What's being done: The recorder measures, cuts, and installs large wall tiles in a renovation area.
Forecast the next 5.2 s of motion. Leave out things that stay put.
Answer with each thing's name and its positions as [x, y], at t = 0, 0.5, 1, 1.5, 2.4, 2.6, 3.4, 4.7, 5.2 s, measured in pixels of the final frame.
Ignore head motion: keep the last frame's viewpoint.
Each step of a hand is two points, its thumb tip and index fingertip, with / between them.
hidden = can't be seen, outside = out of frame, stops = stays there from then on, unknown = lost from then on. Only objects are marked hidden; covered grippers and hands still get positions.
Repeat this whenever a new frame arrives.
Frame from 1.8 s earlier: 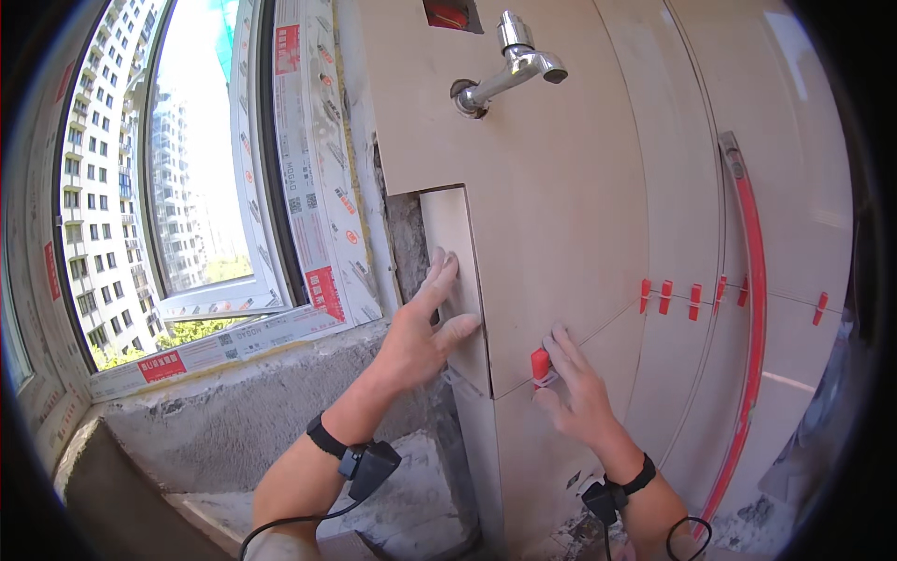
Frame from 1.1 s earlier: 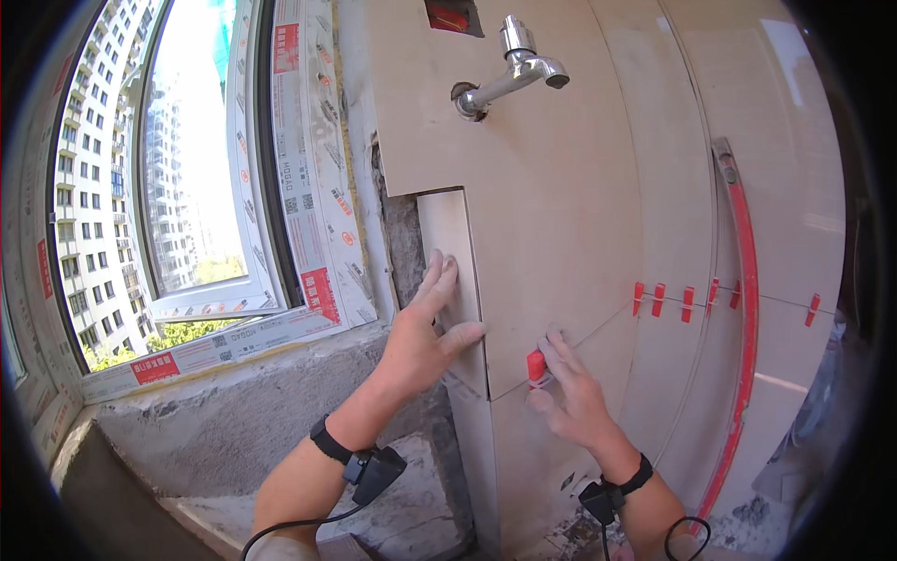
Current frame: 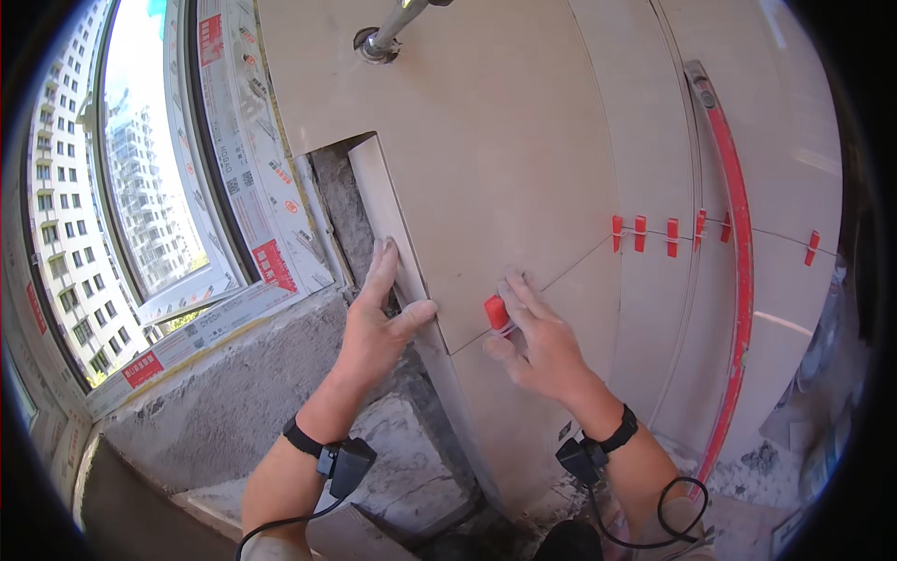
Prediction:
left hand: [434, 303]/[390, 242] [434, 299]/[396, 249] [439, 308]/[401, 268] [451, 320]/[397, 271] [456, 317]/[400, 263] [456, 319]/[401, 262] [416, 195]/[379, 132] [434, 284]/[387, 225] [440, 314]/[393, 250]
right hand: [488, 339]/[507, 283] [490, 334]/[510, 278] [495, 329]/[511, 281] [491, 330]/[513, 281] [497, 325]/[516, 282] [498, 323]/[519, 280] [500, 320]/[516, 288] [508, 328]/[512, 300] [506, 326]/[510, 300]

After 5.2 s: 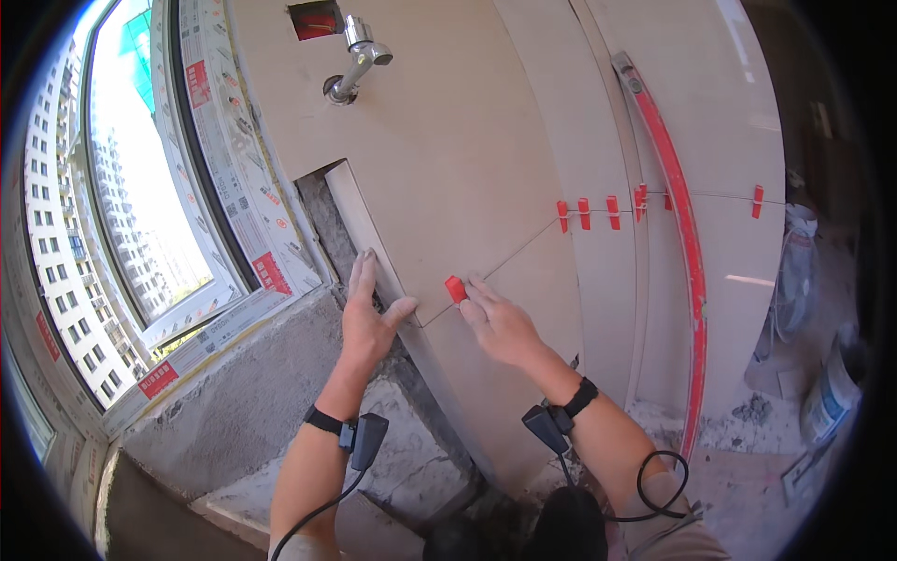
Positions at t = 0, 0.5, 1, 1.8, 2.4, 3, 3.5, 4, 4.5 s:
left hand: [410, 300]/[365, 252] [395, 331]/[369, 301] [394, 334]/[399, 326] [390, 310]/[404, 323] [400, 311]/[408, 320] [402, 322]/[408, 330] [398, 345]/[401, 316] [422, 385]/[412, 362] [457, 399]/[441, 374]
right hand: [465, 303]/[469, 284] [464, 305]/[467, 285] [472, 311]/[475, 283] [477, 305]/[481, 276] [480, 305]/[485, 276] [481, 307]/[486, 274] [480, 309]/[485, 276] [506, 334]/[509, 315] [606, 432]/[612, 444]

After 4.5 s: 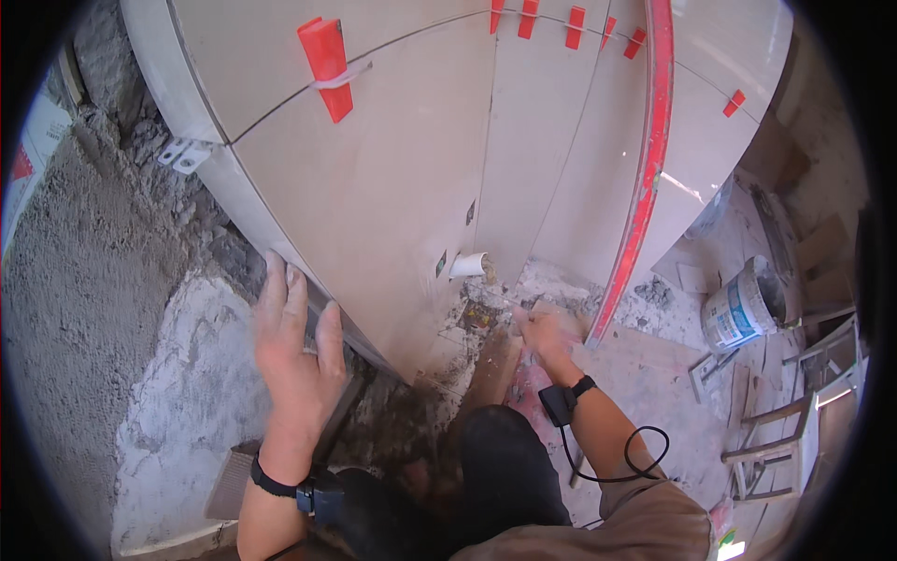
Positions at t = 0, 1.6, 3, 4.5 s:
left hand: [328, 305]/[295, 265] [590, 476]/[576, 476] [763, 469]/[766, 470] [762, 466]/[764, 476]
right hand: [512, 312]/[520, 325] outside [730, 524]/[726, 522] [728, 543]/[723, 547]

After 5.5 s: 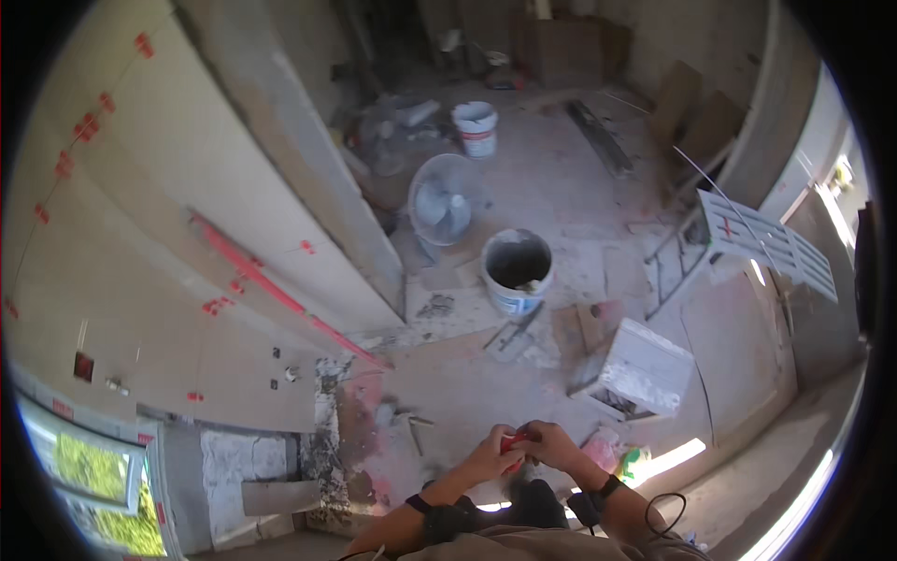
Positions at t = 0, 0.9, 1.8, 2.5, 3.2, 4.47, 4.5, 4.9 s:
handful of red leveling wedges: [513, 440] [255, 499] hidden hidden hidden hidden hidden hidden
red leveling wedge: hidden [248, 483] [187, 423] [195, 421] hidden hidden hidden hidden
left hand: [519, 445]/[517, 431] [251, 488]/[255, 489] [226, 417]/[229, 417] [214, 405]/[221, 404] [196, 411]/[209, 414] [200, 416]/[213, 420] [200, 416]/[212, 420] [203, 424]/[208, 423]
right hand: [521, 441]/[522, 435] [253, 489]/[258, 488] [196, 420]/[195, 417] [198, 412]/[197, 409] [207, 415]/[216, 421] stops

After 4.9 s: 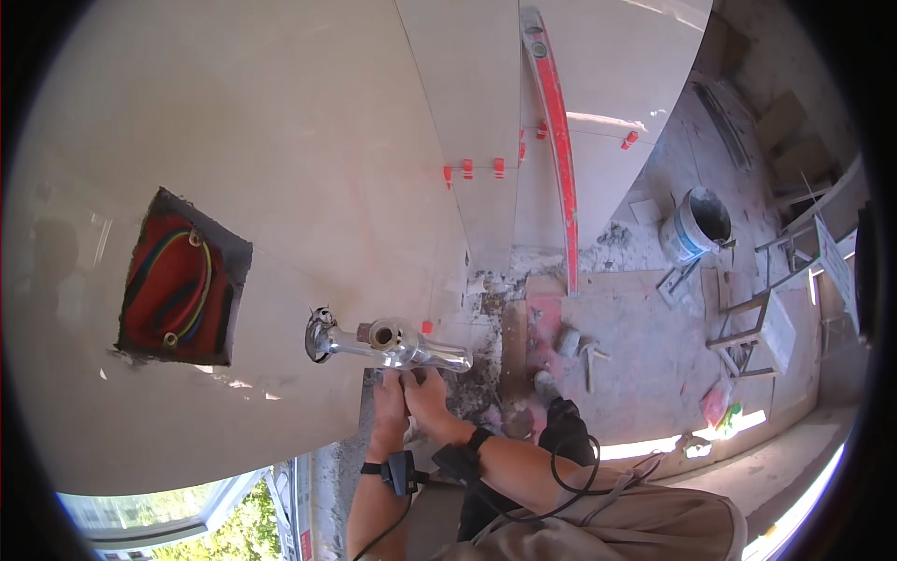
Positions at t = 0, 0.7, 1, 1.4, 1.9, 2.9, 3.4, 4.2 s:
handful of red leveling wedges: hidden [406, 420] [404, 407] [418, 412] [417, 441] [405, 395] hidden hidden
left hand: [408, 377]/[407, 372] [387, 390]/[402, 390] [375, 391]/[397, 386] [390, 387]/[402, 381] [423, 411]/[426, 411] [386, 366]/[387, 361] [394, 363]/[390, 351] [395, 352]/[401, 352]
right hand: [405, 367]/[411, 367] [428, 395]/[440, 400] [407, 414]/[417, 414] [421, 403]/[435, 398] [424, 389]/[431, 384] [446, 400]/[454, 398] [387, 355]/[391, 361] [388, 359]/[395, 354]

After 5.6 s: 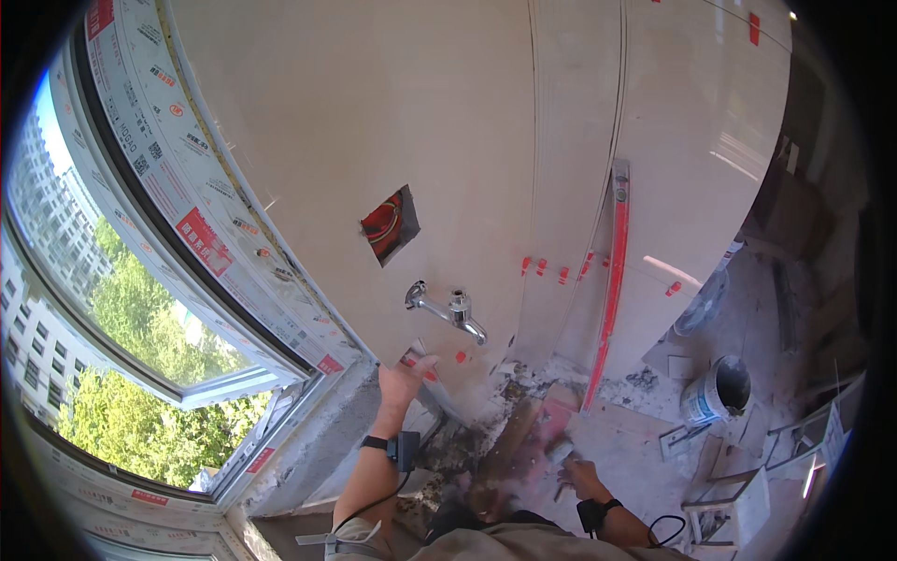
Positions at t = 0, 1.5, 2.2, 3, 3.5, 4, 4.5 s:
handful of red leveling wedges: hidden hidden hidden [517, 534] [492, 530] [473, 532] [436, 532]
left hand: [431, 357]/[410, 339] [424, 422]/[431, 419] [442, 407]/[435, 396] [504, 515]/[505, 511] [482, 513]/[479, 507] [464, 516]/[463, 510] [420, 520]/[422, 514]
right hand: [563, 456]/[560, 463] [549, 453]/[551, 458] [558, 471]/[561, 476] [582, 478]/[590, 483] [554, 480]/[562, 484] [541, 461]/[545, 465] [600, 450]/[601, 455]

